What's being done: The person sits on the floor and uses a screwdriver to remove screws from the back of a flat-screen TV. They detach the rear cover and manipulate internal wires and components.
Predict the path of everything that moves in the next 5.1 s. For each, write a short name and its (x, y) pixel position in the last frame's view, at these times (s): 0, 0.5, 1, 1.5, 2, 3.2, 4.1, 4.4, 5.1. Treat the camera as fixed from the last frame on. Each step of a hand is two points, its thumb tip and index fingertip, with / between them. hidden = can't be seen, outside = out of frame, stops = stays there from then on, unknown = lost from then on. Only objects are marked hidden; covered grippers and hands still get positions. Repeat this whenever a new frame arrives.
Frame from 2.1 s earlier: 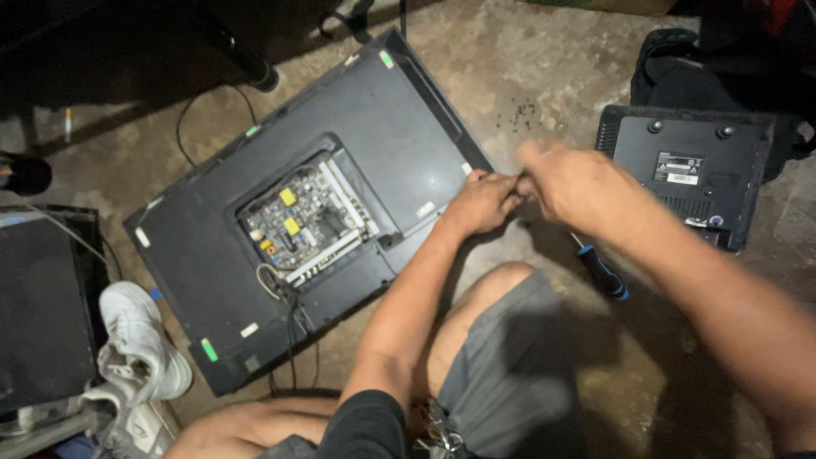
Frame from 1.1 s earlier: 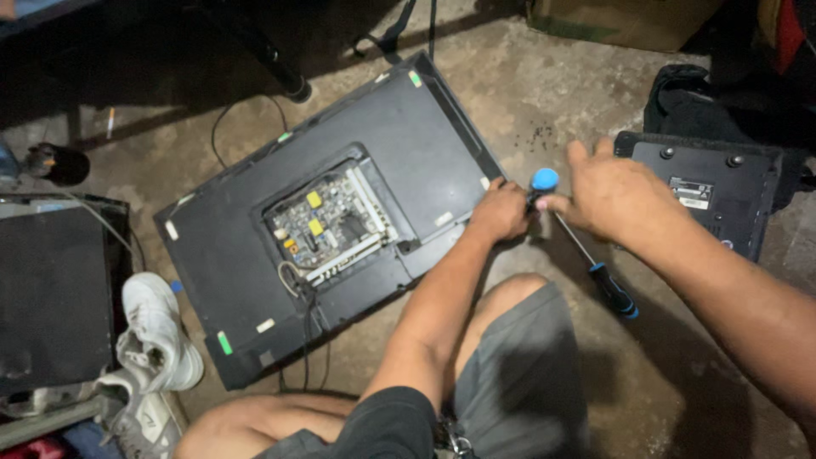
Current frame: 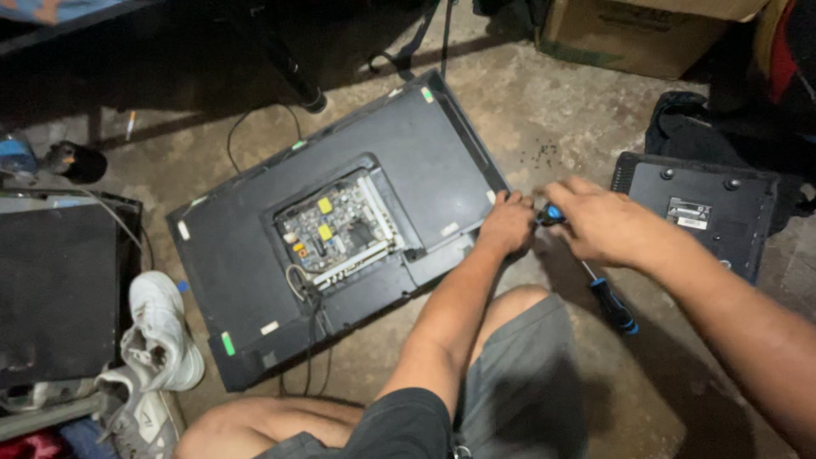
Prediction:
blue and black screwdriver: (551, 214) (556, 216) (561, 215) (592, 218) (670, 236) (614, 228) (418, 309) (414, 293) (426, 309)
left hand: (529, 230)/(530, 223) (533, 231)/(532, 221) (532, 232)/(534, 223) (532, 231)/(530, 219) (562, 229)/(560, 199) (343, 284)/(331, 274) (303, 335)/(287, 318) (305, 334)/(292, 316) (318, 319)/(307, 302)
right hand: (551, 234)/(546, 198) (557, 246)/(547, 206) (589, 242)/(558, 212) (629, 241)/(596, 218) (723, 272)/(695, 239) (638, 252)/(656, 236) (427, 315)/(414, 294) (419, 300)/(411, 276) (444, 319)/(428, 301)

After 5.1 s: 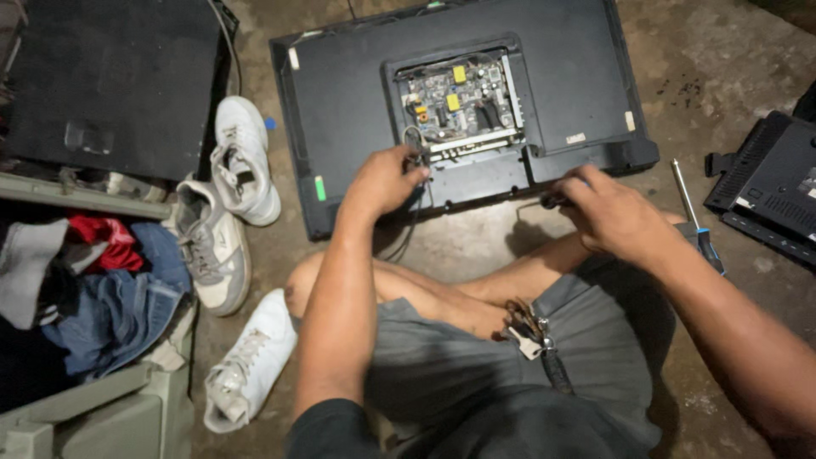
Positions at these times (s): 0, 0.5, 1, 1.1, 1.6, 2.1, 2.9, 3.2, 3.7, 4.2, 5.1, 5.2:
blue and black screwdriver: (553, 199) (561, 185) (552, 196) (547, 195) (530, 164) (535, 157) (549, 152) (554, 158) (553, 162) (547, 164) (612, 151) (604, 147)
left hand: (427, 173)/(417, 155) (440, 176)/(428, 157) (441, 176)/(431, 156) (452, 176)/(444, 152) (506, 183)/(510, 177) (507, 183)/(517, 171) (531, 184)/(521, 173) (526, 181)/(529, 171) (518, 190)/(519, 178) (511, 156)/(503, 137) (487, 174)/(493, 160) (439, 168)/(444, 157)
right hand: (568, 215)/(561, 190) (570, 201)/(572, 174) (587, 236)/(557, 212) (582, 227)/(556, 204) (541, 178)/(537, 150) (543, 152)/(568, 134) (548, 172)/(556, 127) (543, 176)/(550, 130) (537, 172)/(545, 126) (557, 171)/(553, 143) (660, 164)/(659, 129) (637, 147)/(648, 119)

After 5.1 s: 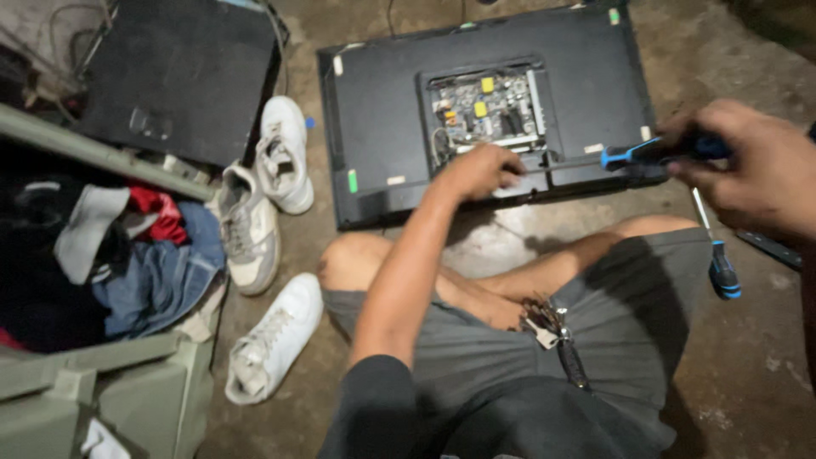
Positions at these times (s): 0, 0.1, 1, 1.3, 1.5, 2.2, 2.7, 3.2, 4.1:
blue and black screwdriver: (631, 157) (623, 153) (469, 192) (468, 187) (470, 183) (471, 187) (470, 193) (469, 186) (460, 184)
left hand: (510, 182)/(516, 169) (464, 175)/(469, 165) (472, 212)/(466, 203) (473, 211)/(470, 201) (473, 208)/(471, 200) (471, 210)/(469, 201) (478, 205)/(475, 199) (471, 207)/(474, 204) (479, 207)/(475, 188)
right hand: (676, 169)/(675, 137) (654, 153)/(664, 128) (497, 197)/(477, 187) (483, 185)/(472, 179) (468, 182)/(475, 159) (476, 189)/(471, 171) (492, 195)/(465, 175) (479, 185)/(480, 170) (480, 189)/(435, 172)

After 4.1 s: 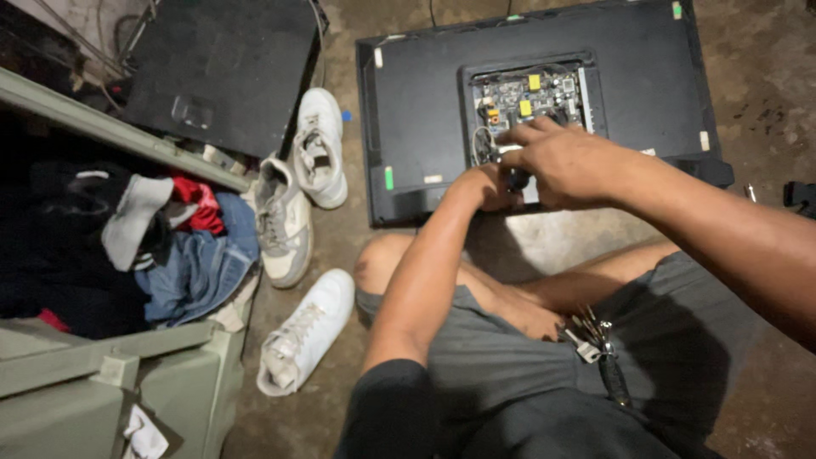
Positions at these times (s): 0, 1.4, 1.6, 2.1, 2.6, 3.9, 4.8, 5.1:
blue and black screwdriver: (516, 177) (546, 176) (595, 158) (565, 88) (406, 173) (368, 174) (376, 171) (369, 176)
white sneaker: (320, 148) (320, 148) (320, 148) (320, 148) (320, 148) (320, 148) (288, 373) outside
white sneaker: (306, 331) (306, 331) (306, 331) (306, 331) (306, 331) (218, 383) outside outside
left hand: (522, 202)/(518, 182) (501, 152)/(497, 144) (481, 129)/(473, 131) (388, 93)/(409, 103) (367, 203)/(367, 184) (317, 315)/(310, 313) (321, 398)/(311, 407) (288, 289)/(266, 277)
right hand: (538, 183)/(489, 163) (584, 181)/(549, 176) (633, 174)/(609, 143) (622, 113)/(632, 72) (419, 187)/(411, 158) (398, 176)/(368, 166) (399, 169)/(374, 154) (382, 181)/(370, 162)

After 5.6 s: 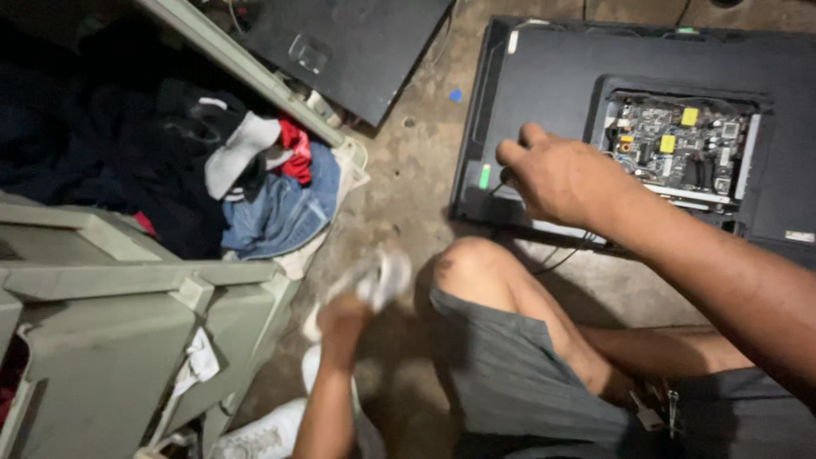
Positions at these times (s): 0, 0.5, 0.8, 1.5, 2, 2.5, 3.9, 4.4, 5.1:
blue and black screwdriver: (506, 176) (484, 162) (480, 160) (483, 166) (530, 184) (494, 137) (506, 142) (499, 175) (499, 176)
gray and white sneaker: (366, 288) (302, 375) stops
left hand: (365, 304)/(353, 308) (398, 268)/(388, 253) (489, 195)/(490, 184) (498, 201)/(491, 192) (487, 194)/(489, 187) (491, 188)/(495, 178) (495, 191)/(496, 187) (498, 198)/(493, 192) (493, 204)/(492, 193)
right hand: (515, 187)/(515, 164) (513, 191)/(473, 175) (483, 170)/(491, 145) (479, 176)/(486, 145) (513, 176)/(535, 145) (486, 154)/(486, 118) (494, 156)/(515, 133) (498, 186)/(490, 153) (501, 187)/(498, 157)

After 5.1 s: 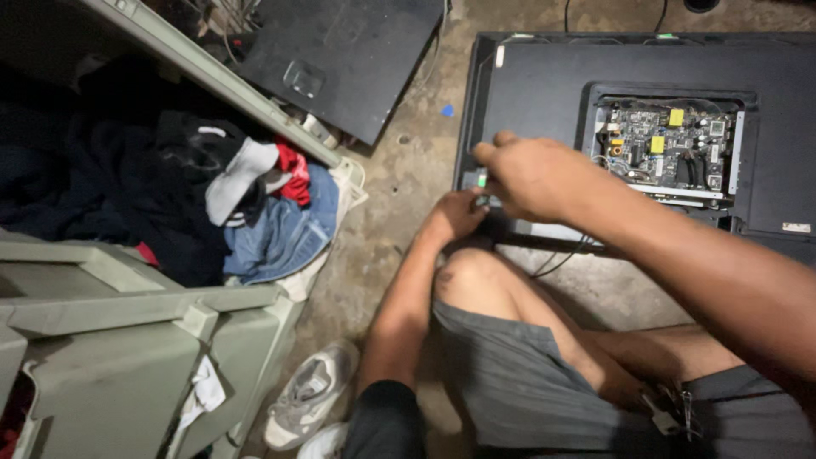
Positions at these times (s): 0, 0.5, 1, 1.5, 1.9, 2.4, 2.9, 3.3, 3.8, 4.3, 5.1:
blue and black screwdriver: (488, 182) (580, 174) (658, 181) (610, 192) (619, 189) (624, 137) (639, 168) (637, 166) (641, 153) (758, 197) (729, 228)
left hand: (485, 208)/(484, 197) (498, 203)/(499, 185) (490, 171)/(498, 177) (564, 167)/(566, 156) (603, 215)/(606, 186) (542, 251)/(518, 217) (530, 180)/(507, 171) (550, 196)/(534, 178) (555, 219)/(537, 194) (532, 234)/(500, 219) (530, 224)/(501, 214)
right hand: (491, 193)/(485, 163) (581, 192)/(597, 160) (664, 195)/(679, 166) (626, 204)/(631, 175) (617, 184)/(652, 169) (623, 174)/(626, 150) (632, 170)/(660, 152) (646, 188)/(633, 155) (630, 171)/(645, 147) (713, 219)/(724, 193) (719, 250)/(741, 219)

